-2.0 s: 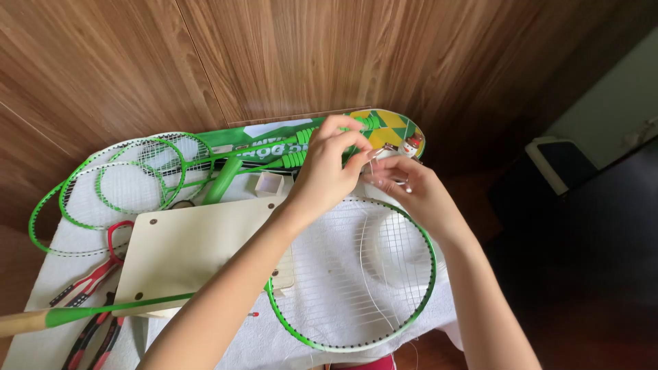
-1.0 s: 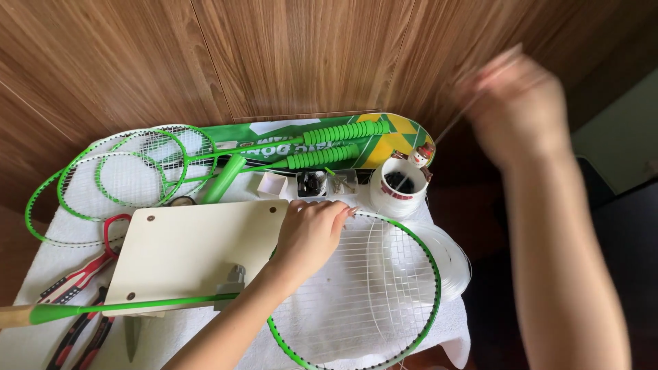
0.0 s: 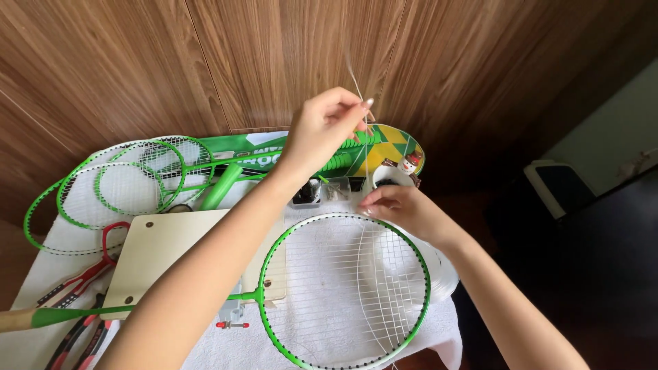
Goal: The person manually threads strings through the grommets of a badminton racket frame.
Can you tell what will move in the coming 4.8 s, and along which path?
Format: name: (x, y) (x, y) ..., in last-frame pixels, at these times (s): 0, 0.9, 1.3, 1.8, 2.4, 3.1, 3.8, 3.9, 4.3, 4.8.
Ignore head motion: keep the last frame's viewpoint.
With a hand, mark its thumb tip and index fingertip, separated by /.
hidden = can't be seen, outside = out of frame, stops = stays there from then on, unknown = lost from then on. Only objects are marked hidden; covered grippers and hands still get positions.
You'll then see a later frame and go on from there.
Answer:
white racket string: (366, 128) (420, 129) (362, 142) (427, 75) (426, 60) (432, 60) (440, 57) (445, 82) (378, 97) (329, 88)
left hand: (367, 107)/(366, 113) (373, 188)/(371, 190) (365, 121)/(367, 126) (372, 192)/(377, 193) (372, 205)/(374, 191) (374, 208)/(375, 201) (374, 205)/(375, 200) (369, 187)/(370, 183) (363, 168)/(368, 154) (341, 102)/(344, 100)
right hand: (369, 211)/(364, 202) (426, 121)/(422, 125) (378, 167)/(367, 170) (443, 68)/(429, 72) (421, 93)/(410, 96) (420, 92)/(409, 98) (409, 94)/(406, 96) (403, 106)/(396, 104) (396, 133)/(392, 132) (369, 195)/(364, 189)

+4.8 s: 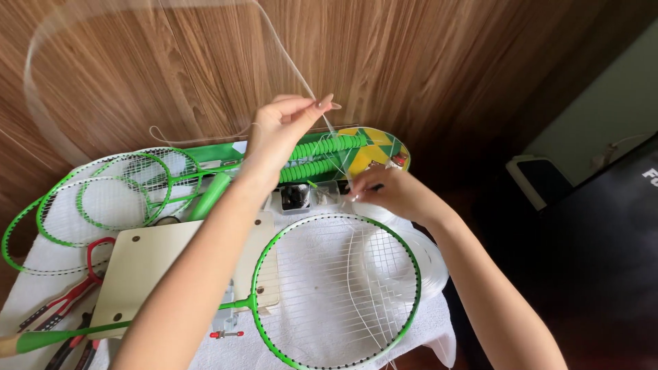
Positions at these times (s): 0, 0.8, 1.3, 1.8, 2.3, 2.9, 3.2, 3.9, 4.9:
white racket string: (311, 95) (324, 126) (330, 130) (317, 103) (336, 105) (370, 62) (296, 96) (302, 114) (345, 108)
left hand: (323, 108)/(326, 105) (302, 118)/(309, 122) (343, 162)/(349, 167) (300, 141)/(308, 136) (337, 153)/(343, 160) (366, 202)/(367, 202) (312, 115)/(322, 120) (299, 104)/(307, 111) (340, 146)/(340, 165)
right hand: (356, 197)/(352, 192) (358, 185)/(350, 185) (365, 131)/(376, 58) (364, 151)/(361, 151) (360, 103)/(360, 95) (370, 97)/(378, 97) (357, 194)/(349, 190) (353, 194)/(347, 192) (385, 246)/(377, 248)

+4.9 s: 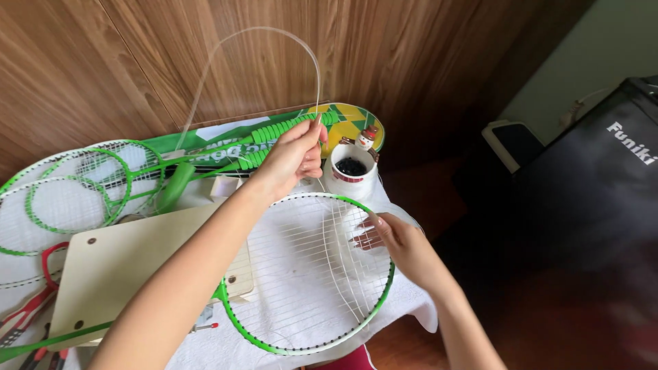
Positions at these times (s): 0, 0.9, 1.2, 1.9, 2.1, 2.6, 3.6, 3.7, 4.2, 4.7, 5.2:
white racket string: (317, 82) (311, 80) (298, 77) (348, 93) (373, 88) (362, 81) (354, 87) stops
left hand: (316, 123)/(319, 143) (311, 115)/(312, 138) (304, 110)/(310, 134) (335, 146)/(343, 165) (337, 146)/(339, 170) (335, 142)/(327, 164) (334, 142)/(330, 166) (334, 142)/(330, 166) (334, 140)/(329, 165) (333, 142)/(329, 165) (334, 146)/(330, 168)
right hand: (373, 221)/(366, 224) (393, 224)/(381, 224) (386, 196)/(376, 182) (347, 126)/(343, 128) (374, 185)/(368, 181) (382, 212)/(363, 223) (360, 261)/(395, 208) (361, 261)/(394, 208) (371, 273)/(400, 215) (367, 287)/(393, 226) (357, 241)/(395, 185)

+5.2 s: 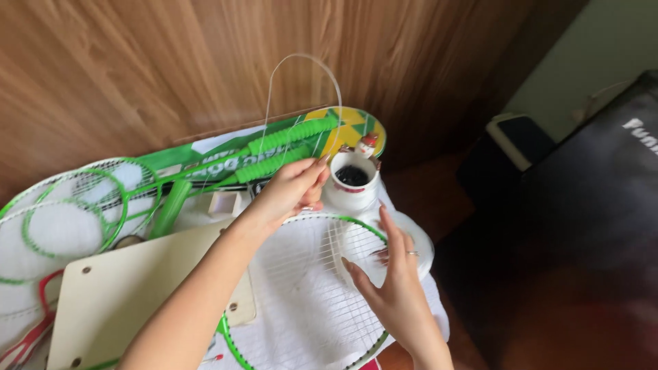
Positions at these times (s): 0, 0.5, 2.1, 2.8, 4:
white racket string: (339, 101) (336, 97) (313, 143) (409, 77) (407, 101)
left hand: (322, 161)/(318, 185) (318, 165)/(319, 180) (321, 164)/(331, 155) (323, 171)/(333, 171) (329, 171)/(336, 186)
right hand: (349, 265)/(388, 204) (373, 156)/(367, 128) (326, 148)/(321, 139) unknown

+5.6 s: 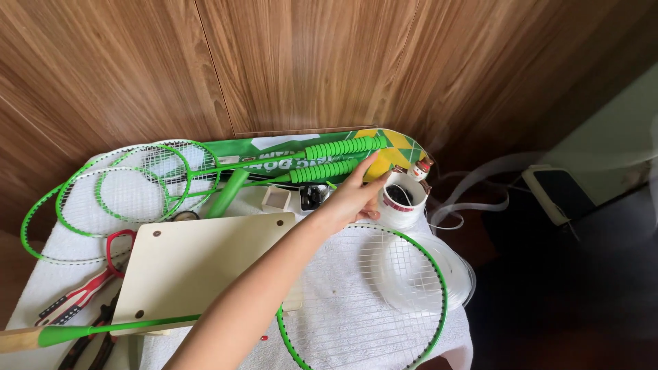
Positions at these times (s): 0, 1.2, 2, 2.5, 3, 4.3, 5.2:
white racket string: (468, 185) (469, 177) (456, 118) (474, 238) (413, 182) (431, 121) (404, 186)
left hand: (385, 178)/(376, 155) (388, 179)/(383, 150) (385, 179)/(385, 183) (379, 169)/(386, 160) (368, 156)/(354, 109) (276, 154)/(278, 171) (371, 191)/(371, 210)
right hand: (612, 46)/(574, 53) (488, 110)/(469, 100) (523, 76)/(504, 84) (617, 92)/(600, 87) (414, 160)/(416, 184) (543, 120)/(513, 142) (447, 183)/(435, 183)

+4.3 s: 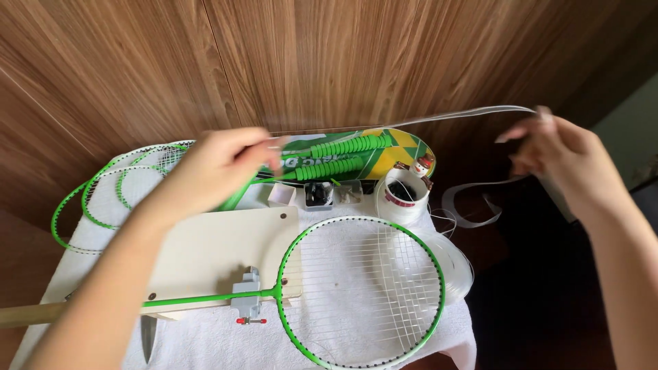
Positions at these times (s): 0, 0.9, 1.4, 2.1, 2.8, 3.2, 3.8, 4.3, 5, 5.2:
white racket string: (422, 120) (393, 182) (364, 206) (373, 222) (379, 207) (375, 213) (372, 216) (374, 220) stops
left hand: (271, 151)/(274, 167) (360, 186)/(360, 204) (341, 204)/(341, 229) (356, 226)/(348, 257) (348, 211)/(347, 207) (352, 219)/(351, 214) (351, 224)/(350, 219) (353, 238)/(354, 233) (354, 241)/(358, 236) (356, 243)/(359, 238)
right hand: (537, 118)/(510, 141) (436, 180)/(425, 180) (445, 176)/(451, 142) (388, 219)/(380, 209) (386, 211)/(379, 205) (382, 210)/(376, 205) (379, 213)/(374, 211) (380, 214)/(373, 215) stops

